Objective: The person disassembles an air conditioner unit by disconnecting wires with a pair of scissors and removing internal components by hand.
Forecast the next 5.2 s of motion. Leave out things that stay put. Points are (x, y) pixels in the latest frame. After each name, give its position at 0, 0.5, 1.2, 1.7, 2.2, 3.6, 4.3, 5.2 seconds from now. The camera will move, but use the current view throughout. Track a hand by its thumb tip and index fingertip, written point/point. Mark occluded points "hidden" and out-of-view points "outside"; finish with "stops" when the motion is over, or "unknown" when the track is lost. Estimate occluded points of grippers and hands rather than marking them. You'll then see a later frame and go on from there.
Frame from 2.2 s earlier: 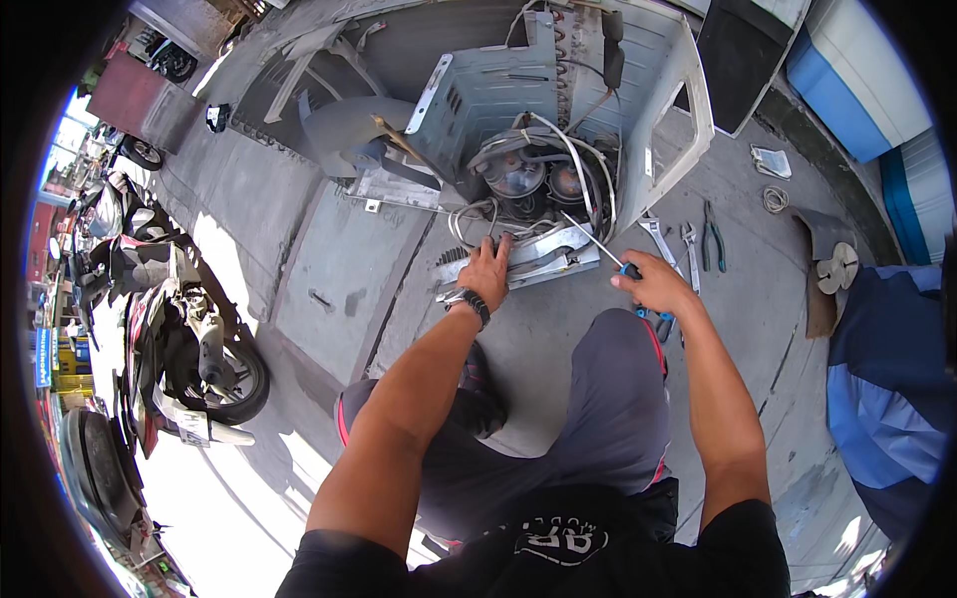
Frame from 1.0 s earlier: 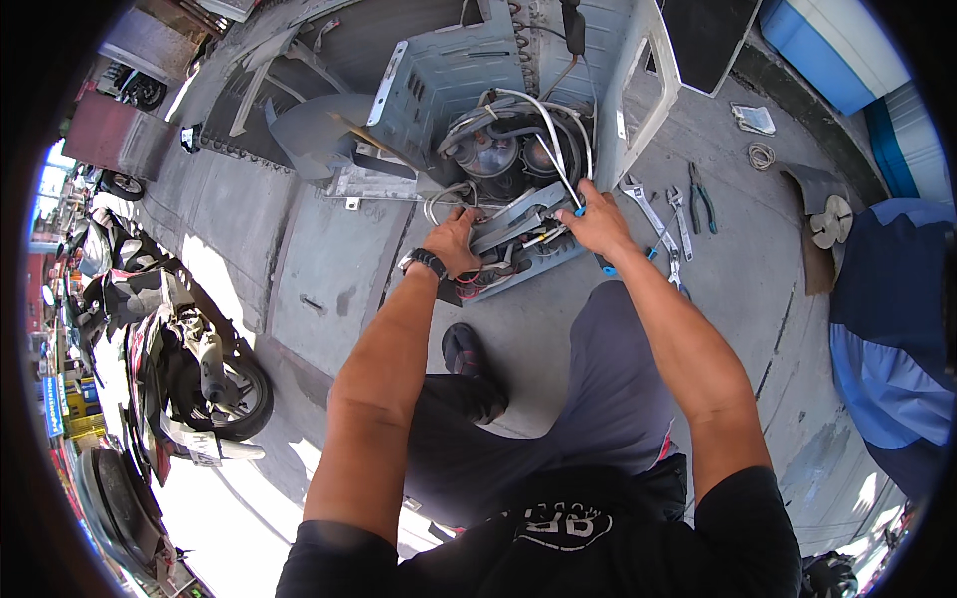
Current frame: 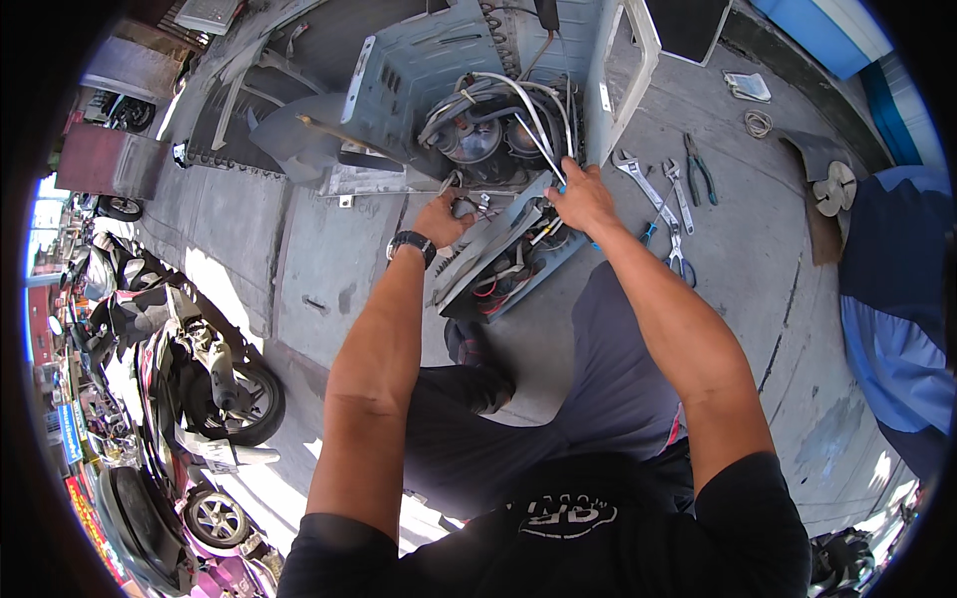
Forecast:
blue-handled screwdriver: (550, 167) (548, 165) (535, 154) (545, 146) (605, 200) hidden hidden hidden
left hand: (474, 217)/(460, 194) (468, 222)/(465, 201) (465, 222)/(462, 206) (472, 252)/(466, 221) (461, 248)/(459, 227) (463, 250)/(462, 225) (463, 259)/(458, 233) (465, 250)/(462, 224)
right hand: (551, 191)/(567, 164) (552, 189)/(566, 164) (535, 175)/(548, 157) (540, 164)/(554, 148) (612, 228)/(617, 215) (676, 322)/(675, 292) (653, 312)/(657, 312) (530, 209)/(540, 216)

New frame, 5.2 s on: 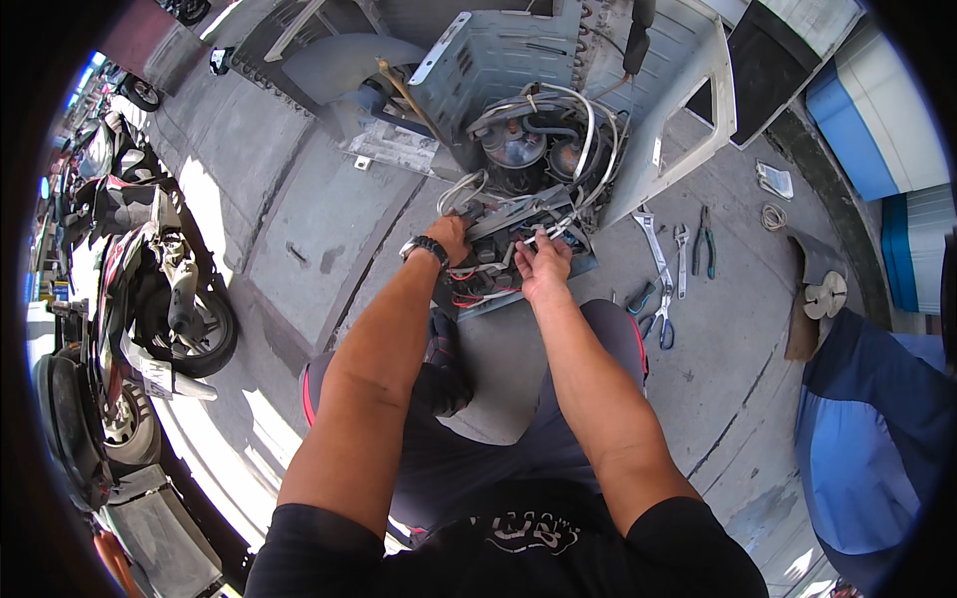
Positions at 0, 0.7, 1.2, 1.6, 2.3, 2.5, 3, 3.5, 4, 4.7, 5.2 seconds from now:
bundle of white and grey cables: (589, 132) (587, 147) (579, 138) (588, 139) (584, 141) (592, 137) (588, 137) (590, 139) (579, 145) (570, 162) (575, 162)
left hand: (466, 249)/(470, 222) (465, 248)/(462, 226) (464, 246)/(460, 226) (470, 247)/(466, 227) (467, 245)/(463, 229) (474, 243)/(471, 226) (471, 246)/(468, 232) (470, 246)/(468, 233) (539, 249)/(548, 233) (552, 231)/(544, 232) (570, 247)/(567, 260)
right hand: (542, 230)/(548, 239) (575, 225)/(586, 219) (575, 204)/(572, 206) (578, 211)/(576, 211) (574, 215)/(579, 213) (581, 208)/(589, 202) (581, 217)/(582, 205) (583, 214)/(592, 208) (581, 213)/(584, 214) (570, 224)/(574, 219) (576, 231)/(576, 227)

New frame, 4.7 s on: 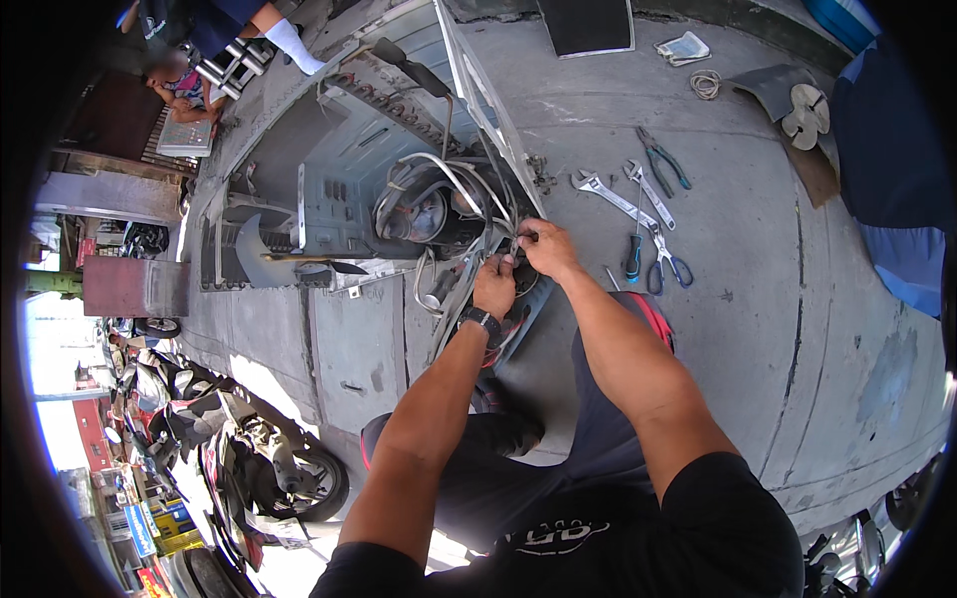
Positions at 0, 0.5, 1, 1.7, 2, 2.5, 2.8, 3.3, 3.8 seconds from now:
grey metal electrical control box: (486, 302) (485, 304) (506, 312) (499, 309) (493, 304) (484, 307) (476, 307) (477, 304) (481, 300)
bundle of white and grey cables: (476, 194) (482, 191) (486, 142) (499, 155) (511, 174) (493, 157) (486, 168) (479, 172) (483, 177)
left hand: (509, 256)/(507, 260) (527, 261)/(535, 272) (563, 277)/(565, 256) (573, 268)/(572, 252) (566, 263)/(565, 255) (536, 259)/(529, 236) (526, 261)/(516, 241) (520, 259)/(509, 241) (529, 264)/(520, 244)
right hand: (521, 240)/(523, 232) (533, 240)/(532, 236) (555, 226)/(549, 219) (548, 242)/(554, 227) (547, 233)/(561, 231) (553, 225)/(556, 233) (547, 227)/(544, 240) (574, 216)/(569, 227) (544, 224)/(552, 223)

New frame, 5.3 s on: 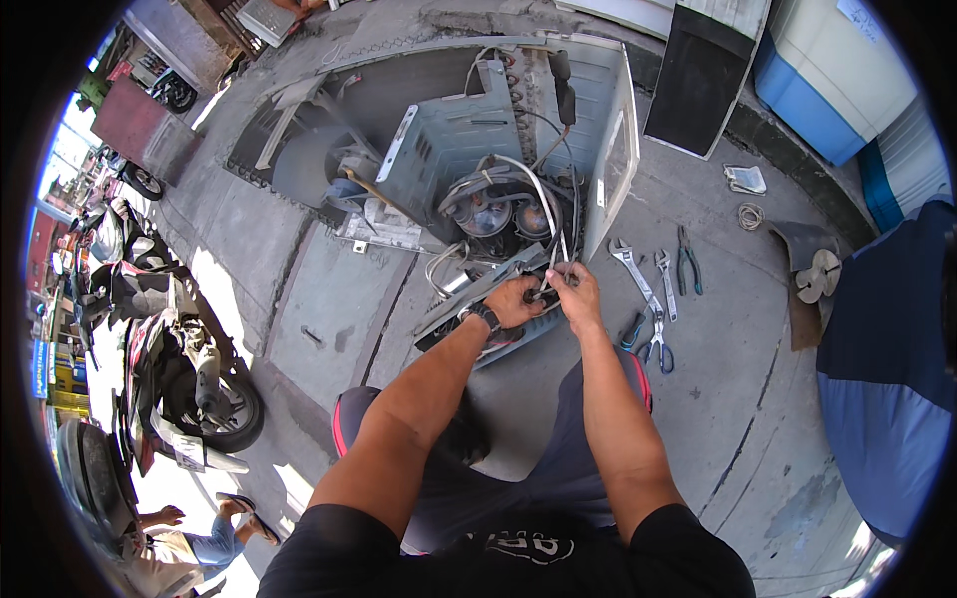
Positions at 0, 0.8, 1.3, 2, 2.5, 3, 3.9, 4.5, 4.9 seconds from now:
grey metal electrical control box: (486, 314) (506, 314) (494, 318) (488, 323) (489, 323) (510, 319) (489, 323) (469, 306) (450, 304)
left hand: (543, 305)/(537, 289) (504, 266)/(492, 257) (521, 290)/(513, 276) (490, 300)/(482, 297) (478, 313)/(474, 306) (508, 350)/(507, 286) (461, 298)/(483, 266) (426, 285)/(457, 255) (401, 284)/(428, 259)
right hand: (548, 271)/(552, 271) (567, 284)/(564, 277) (536, 315)/(551, 279) (531, 311)/(551, 280) (537, 315)/(558, 283) (553, 321)/(572, 290) (577, 306)/(589, 295) (569, 314)/(560, 306) (543, 316)/(537, 312)

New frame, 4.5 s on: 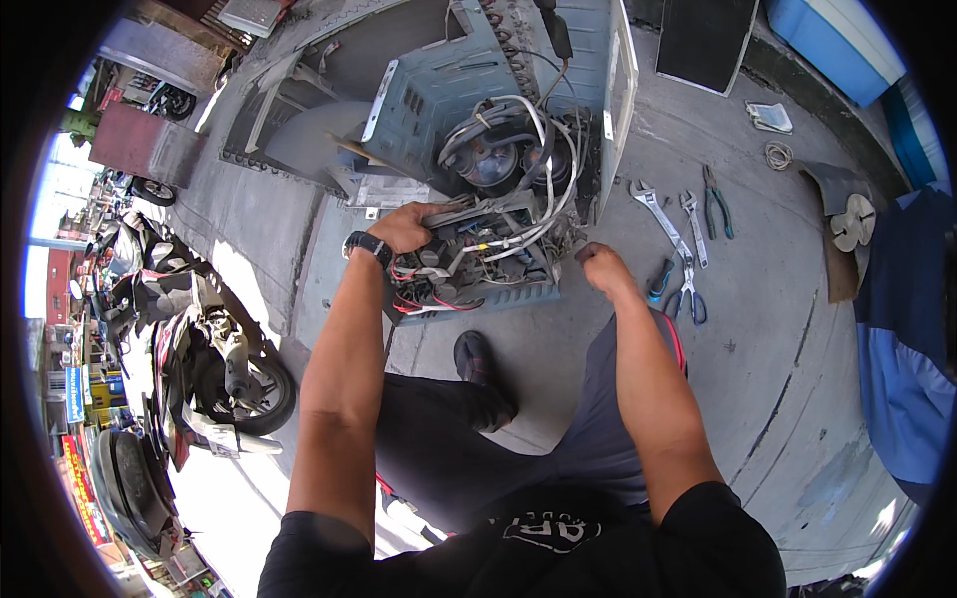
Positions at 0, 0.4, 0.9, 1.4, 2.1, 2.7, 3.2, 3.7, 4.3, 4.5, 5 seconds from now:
grey metal electrical control box: (476, 262) (455, 261) (469, 262) (480, 278) (521, 278) (520, 282) (530, 284) stops
bundle of white and grey cables: (544, 149) (544, 149) (544, 149) (544, 149) (544, 149) (520, 134) (536, 136) (532, 150) (474, 134) stops
left hand: (430, 244)/(461, 210) (406, 246)/(432, 218) (414, 241)/(449, 212) (440, 250)/(478, 227) (498, 262)/(513, 234) (488, 265)/(505, 230) (537, 208)/(535, 189) (570, 189)/(561, 190) (579, 230)/(576, 221) (584, 228)/(584, 217) (503, 185)/(493, 179)
right hand: (589, 263)/(579, 255) (562, 267)/(555, 264) (569, 291)/(559, 287) (602, 252)/(601, 252) (592, 226)/(598, 206) (574, 200)/(572, 217) (572, 197)/(569, 209) (605, 210)/(602, 224) (608, 207)/(602, 208) (609, 210)/(604, 212) (605, 227)/(621, 204)

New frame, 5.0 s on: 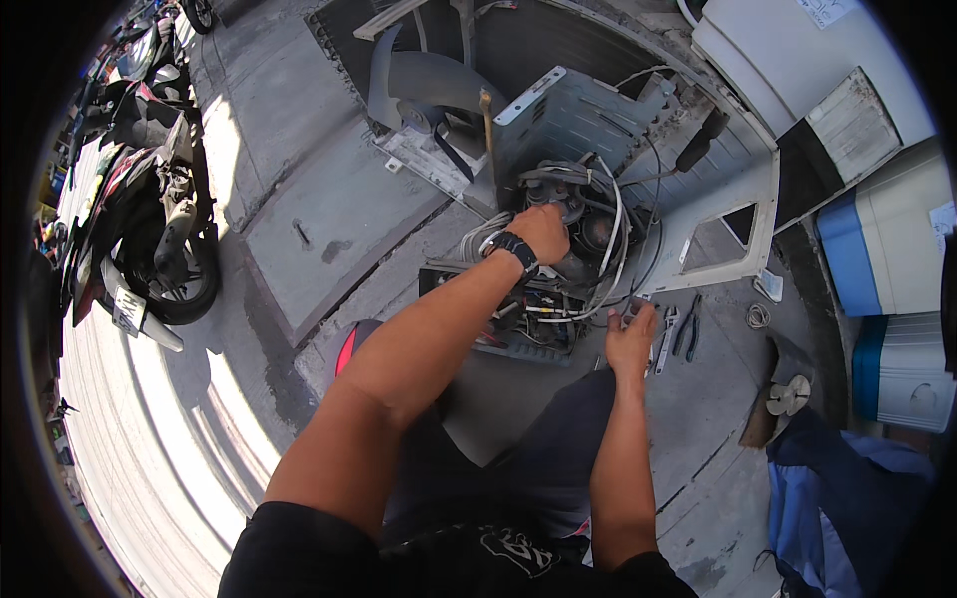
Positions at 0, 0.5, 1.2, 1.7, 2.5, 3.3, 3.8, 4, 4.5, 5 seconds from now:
bundle of white and grey cables: (613, 202) (598, 180) (577, 168) (561, 180) (564, 194) (560, 192) (557, 192) (558, 191) (562, 188) (565, 183)
left hand: (562, 231)/(553, 218) (558, 225)/(551, 206) (554, 206)/(528, 168) (538, 200)/(526, 181) (565, 248)/(536, 201) (576, 234)/(538, 190) (544, 224)/(521, 184) (547, 226)/(522, 190) (544, 225)/(522, 188) (541, 230)/(525, 200)
right hand: (617, 311)/(639, 300) (579, 179)/(591, 163) (584, 163)/(596, 155) (570, 181)/(586, 167) (577, 195)/(584, 179) (583, 195)/(569, 180) (579, 196)/(565, 180) (579, 194)/(564, 178) (586, 192)/(569, 170) (590, 188)/(588, 167)

